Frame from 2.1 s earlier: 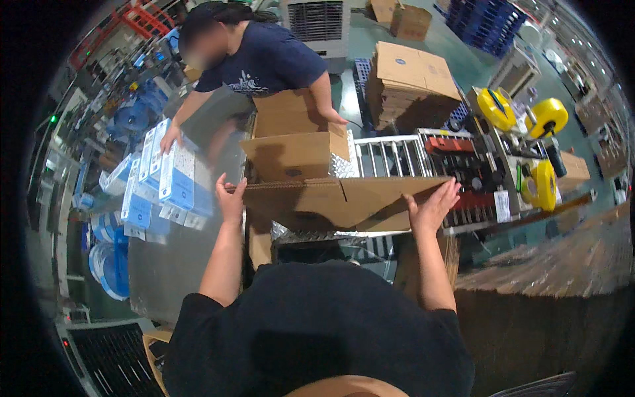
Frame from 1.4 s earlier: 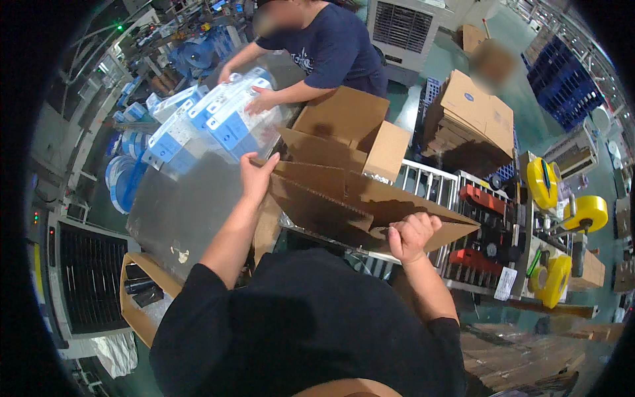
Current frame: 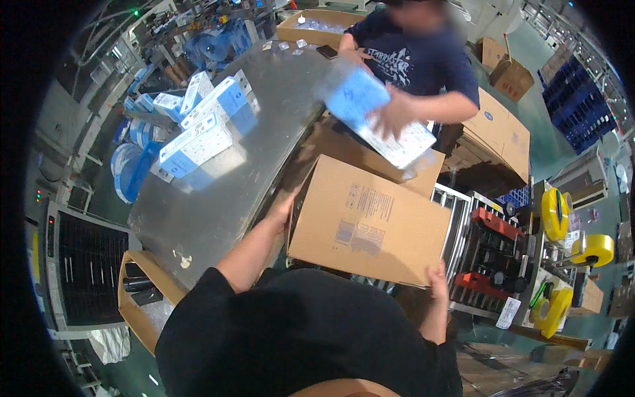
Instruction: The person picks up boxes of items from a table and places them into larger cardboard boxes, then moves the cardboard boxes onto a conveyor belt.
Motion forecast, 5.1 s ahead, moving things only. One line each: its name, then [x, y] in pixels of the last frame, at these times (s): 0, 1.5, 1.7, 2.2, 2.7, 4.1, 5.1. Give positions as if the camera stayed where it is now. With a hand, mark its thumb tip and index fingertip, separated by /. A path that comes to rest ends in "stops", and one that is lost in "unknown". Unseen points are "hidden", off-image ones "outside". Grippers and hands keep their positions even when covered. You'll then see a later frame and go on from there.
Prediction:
brown cardboard carton: [367, 220] [317, 204] stops
bunch of three blue-and-white packs: hidden [123, 158] [123, 158] [123, 158] [123, 158] [192, 120] [166, 196]
left hand: [293, 190]/[305, 196] [252, 227]/[237, 212] [249, 228]/[235, 214] [249, 229]/[234, 214] [250, 229]/[235, 214] [221, 91]/[217, 89] [188, 225]/[199, 228]
right hand: [420, 268]/[427, 254] [335, 254]/[341, 252] [332, 251]/[339, 250] [329, 252]/[338, 252] [328, 252]/[336, 251] [260, 162]/[286, 142] [220, 208]/[237, 203]

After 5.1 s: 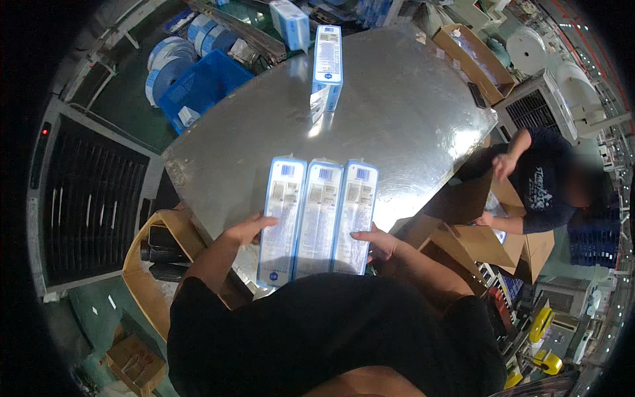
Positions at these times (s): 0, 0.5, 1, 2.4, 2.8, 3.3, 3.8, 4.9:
bunch of three blue-and-white packs: [319, 220] [445, 214] [439, 273] [416, 264] stops
bunch of three blue-and-white packs: [327, 65] [327, 65] [327, 65] [327, 65] [327, 65] [327, 65] [360, 84] [353, 214]
left hand: [277, 220]/[280, 219] [346, 244]/[351, 222] [348, 233]/[345, 216] [198, 314]/[197, 318] [337, 240]/[340, 229] [311, 154]/[303, 143] [337, 83]/[326, 62] [307, 229]/[311, 213]
right hand: [353, 237]/[352, 221] [442, 255]/[447, 226] [453, 267]/[460, 253] [393, 274]/[393, 262] [384, 281]/[380, 270] [385, 284]/[384, 281] [420, 268]/[420, 264] [392, 242]/[394, 204]

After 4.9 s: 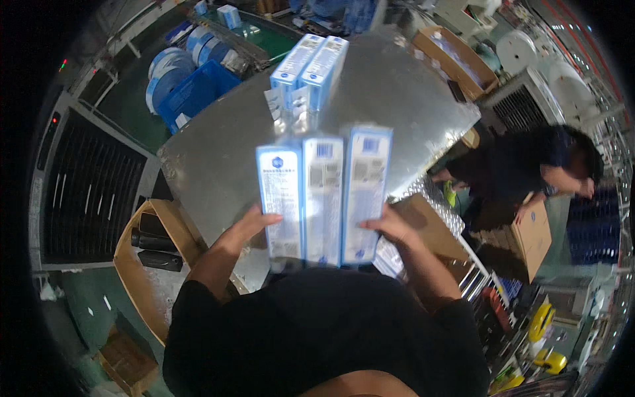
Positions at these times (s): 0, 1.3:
brown cardboard carton: [419, 236] [403, 262]
bunch of three blue-and-white packs: [322, 198] [416, 252]
left hand: [280, 216]/[286, 203] [372, 256]/[380, 224]
right hand: [363, 226]/[367, 192] [439, 262]/[449, 247]

